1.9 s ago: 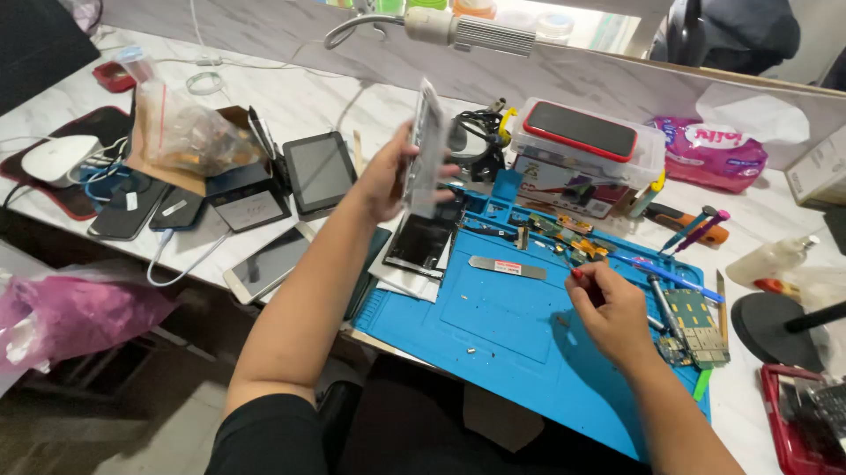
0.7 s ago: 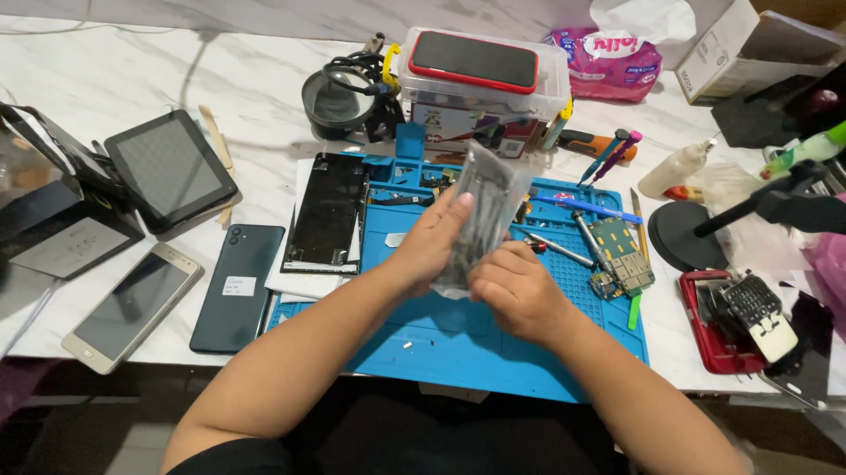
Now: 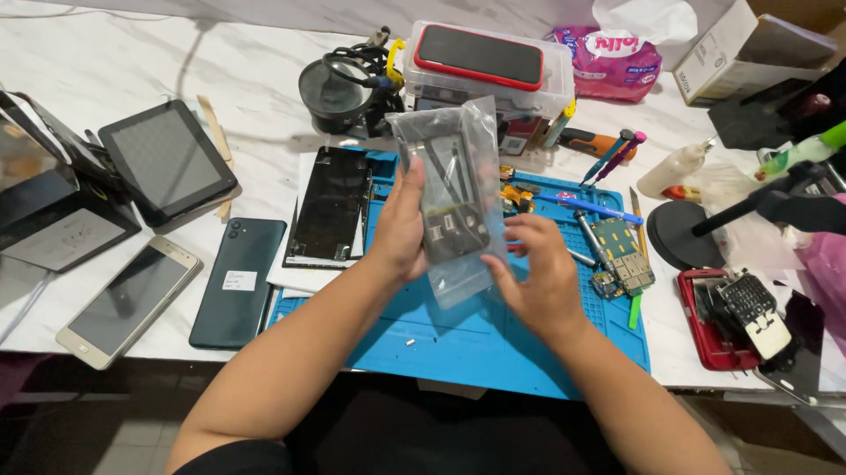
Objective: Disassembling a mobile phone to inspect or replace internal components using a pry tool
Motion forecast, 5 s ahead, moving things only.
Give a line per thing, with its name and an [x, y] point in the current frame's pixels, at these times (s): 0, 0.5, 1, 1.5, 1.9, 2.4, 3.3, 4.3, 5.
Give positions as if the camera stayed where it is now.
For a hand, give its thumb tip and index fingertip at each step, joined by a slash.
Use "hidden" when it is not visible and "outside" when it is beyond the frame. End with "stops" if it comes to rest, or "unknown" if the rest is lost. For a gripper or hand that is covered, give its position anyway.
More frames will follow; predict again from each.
black phone body with exposed battery bay: [449, 194] [488, 222] [462, 203] [464, 205] [468, 210] [464, 206] [443, 180] [507, 234] [603, 220]
small clear plastic sleeve: [452, 201] [509, 236] [479, 216] [479, 217] [480, 220] [475, 214] [454, 179] [520, 222] [609, 220]
left hand: [423, 164]/[441, 140] [505, 233]/[503, 188] [510, 247]/[507, 244] [520, 272]/[505, 253] [510, 264]/[507, 259] [498, 256]/[486, 260] [491, 215]/[489, 215] [415, 192]/[396, 218] [354, 201]/[374, 212]
right hand: [486, 252]/[509, 231] [544, 223]/[577, 216] [521, 245]/[540, 225] [512, 253]/[547, 238] [507, 255]/[546, 238] [497, 252]/[535, 242] [489, 214]/[497, 190] [561, 228]/[569, 235] [660, 262]/[661, 271]

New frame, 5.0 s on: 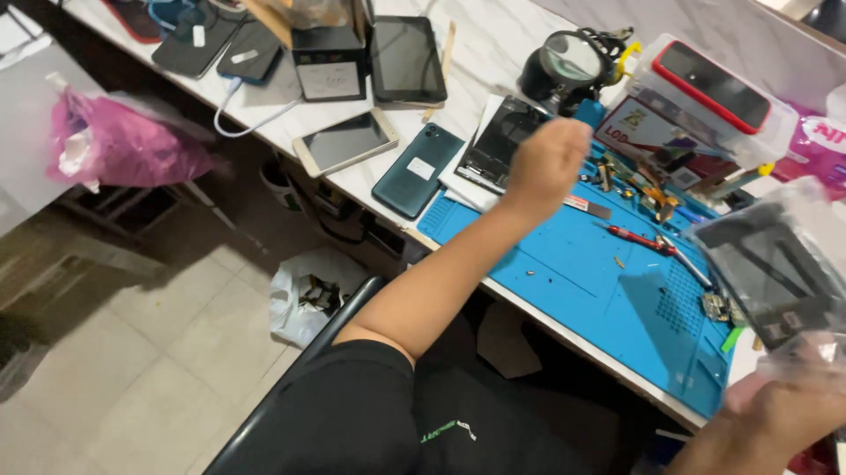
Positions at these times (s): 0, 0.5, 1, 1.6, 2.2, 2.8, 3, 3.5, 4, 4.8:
black phone body with exposed battery bay: [773, 274] [624, 238] [648, 249] [650, 249] [654, 253] [647, 238] [643, 228] [658, 245] outside [634, 262]
small clear plastic sleeve: [780, 277] [656, 236] [668, 250] [656, 248] [637, 225] [620, 254] [615, 254] [614, 270] [635, 257] [620, 208]
left hand: [591, 145]/[585, 166] [590, 217]/[587, 209] [579, 234]/[578, 239] [630, 251]/[610, 237] [670, 250]/[671, 249] [616, 204]/[613, 210] [602, 216]/[599, 223] [595, 234]/[600, 231] [594, 252]/[598, 251] [356, 241]/[361, 220]
right hand: [813, 335]/[811, 342] [653, 301]/[692, 278] [685, 286]/[701, 282] [660, 262]/[676, 284] [648, 270]/[663, 278] [671, 257]/[698, 240] [648, 272]/[668, 256] [673, 243]/[688, 235] outside [652, 248]/[678, 226]

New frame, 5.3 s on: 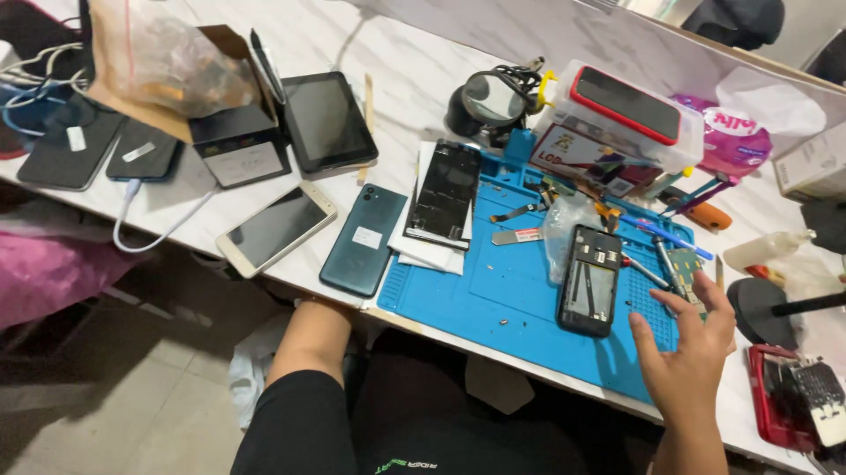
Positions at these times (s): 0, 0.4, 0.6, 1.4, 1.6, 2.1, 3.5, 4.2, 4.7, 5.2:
translucent white carrier bag: hidden hidden hidden [413, 423] [482, 428] [593, 464] outside outside outside outside
stack of red and white phone parts: [797, 398] [797, 398] [797, 398] [797, 398] [797, 398] [797, 398] [797, 398] [778, 400] outside outside
clear zip bag with pink seal: outside outside outside outside outside [843, 336] outside [844, 358] outside outside
small black phone keypad: [820, 385] [820, 385] [820, 385] [820, 385] [820, 385] [820, 385] [725, 405] [790, 408] stops
left hand: [361, 252]/[362, 236] [407, 257]/[408, 248] [377, 265]/[376, 260] [382, 433]/[354, 412] [336, 354]/[348, 395] outside [706, 434]/[726, 442] [742, 450]/[834, 472] outside outside
right hand: [636, 319]/[654, 295] [622, 316]/[631, 305] [612, 323]/[618, 311] [496, 453]/[487, 435] outside [814, 336]/outside [840, 351]/outside [758, 388]/[832, 383] outside/[843, 471] outside/[599, 463]

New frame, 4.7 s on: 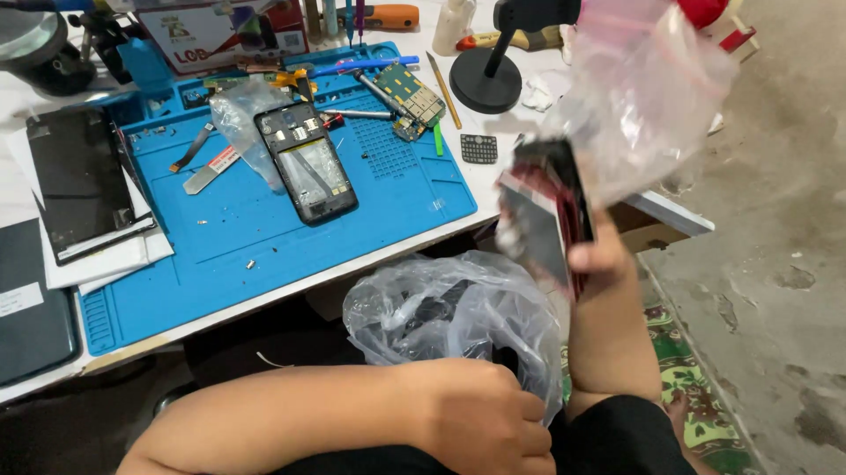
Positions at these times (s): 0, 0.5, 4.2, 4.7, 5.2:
small clear plastic sleeve: [242, 123] [242, 123] [242, 123] [209, 56] [80, 254]
translucent white carrier bag: [456, 317] [454, 335] hidden outside hidden
stack of red and white phone parts: [545, 218] [441, 319] hidden hidden hidden
clear zip bag with pink seal: [641, 106] [471, 329] hidden hidden hidden
left hand: [540, 454]/[519, 450] outside unknown
right hand: [568, 255]/[521, 175] [463, 325]/[431, 289] [277, 137]/[273, 79] [223, 5]/outside [163, 245]/[157, 242]

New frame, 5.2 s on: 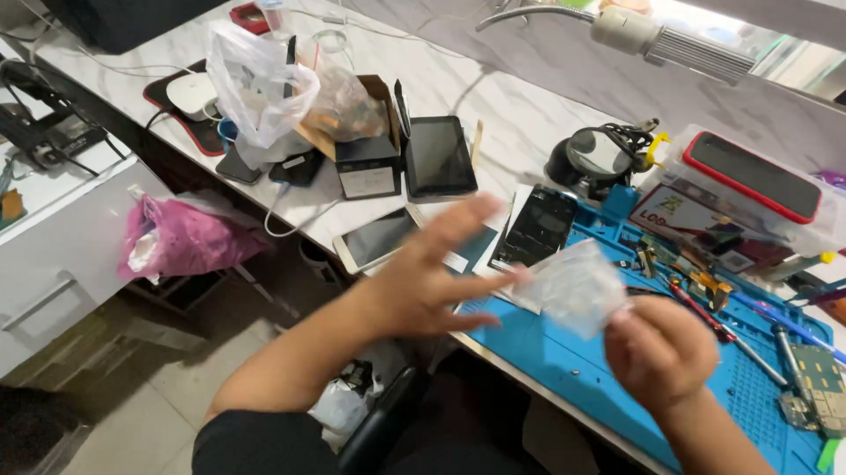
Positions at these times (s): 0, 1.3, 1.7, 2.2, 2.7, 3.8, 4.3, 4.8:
black phone body with exposed battery bay: [668, 333] [668, 333] [668, 333] [668, 333] [651, 330] [712, 277] [718, 281] [684, 269]
right hand: [607, 318]/[622, 320] [776, 291]/[786, 276] [766, 291]/[766, 278] [694, 324]/[714, 298] [671, 321]/[687, 296] [755, 282]/[788, 281] [760, 283]/[788, 282] [738, 286]/[749, 282]

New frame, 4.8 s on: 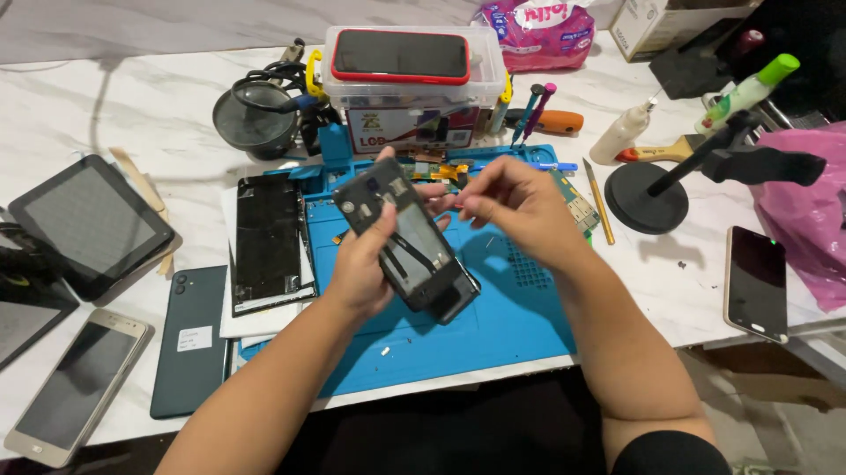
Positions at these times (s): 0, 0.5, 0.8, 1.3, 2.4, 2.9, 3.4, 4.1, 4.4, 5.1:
black phone body with exposed battery bay: [398, 235] [371, 219] [365, 214] [317, 186] [363, 215] [343, 225] [346, 227] [349, 230] [354, 230] [371, 238]
flat metal pry tool with red label: hidden hidden hidden hidden hidden [466, 236] [466, 254] [444, 189] [448, 193] [481, 209]
left hand: [388, 197]/[432, 177] [339, 175]/[362, 170] [357, 177]/[327, 150] [285, 162]/[261, 156] [326, 179]/[321, 156] [284, 183]/[355, 136] [292, 184]/[360, 140] [295, 191]/[369, 139] [310, 197]/[371, 144] [334, 209]/[388, 153]
right hand: [461, 204]/[467, 193] [598, 148]/[593, 136] [563, 164]/[558, 148] [469, 229]/[467, 215] [428, 230]/[435, 234] [460, 234]/[469, 228] [446, 252]/[447, 245] [466, 208]/[471, 160] [473, 223]/[451, 200] [529, 182]/[499, 189]

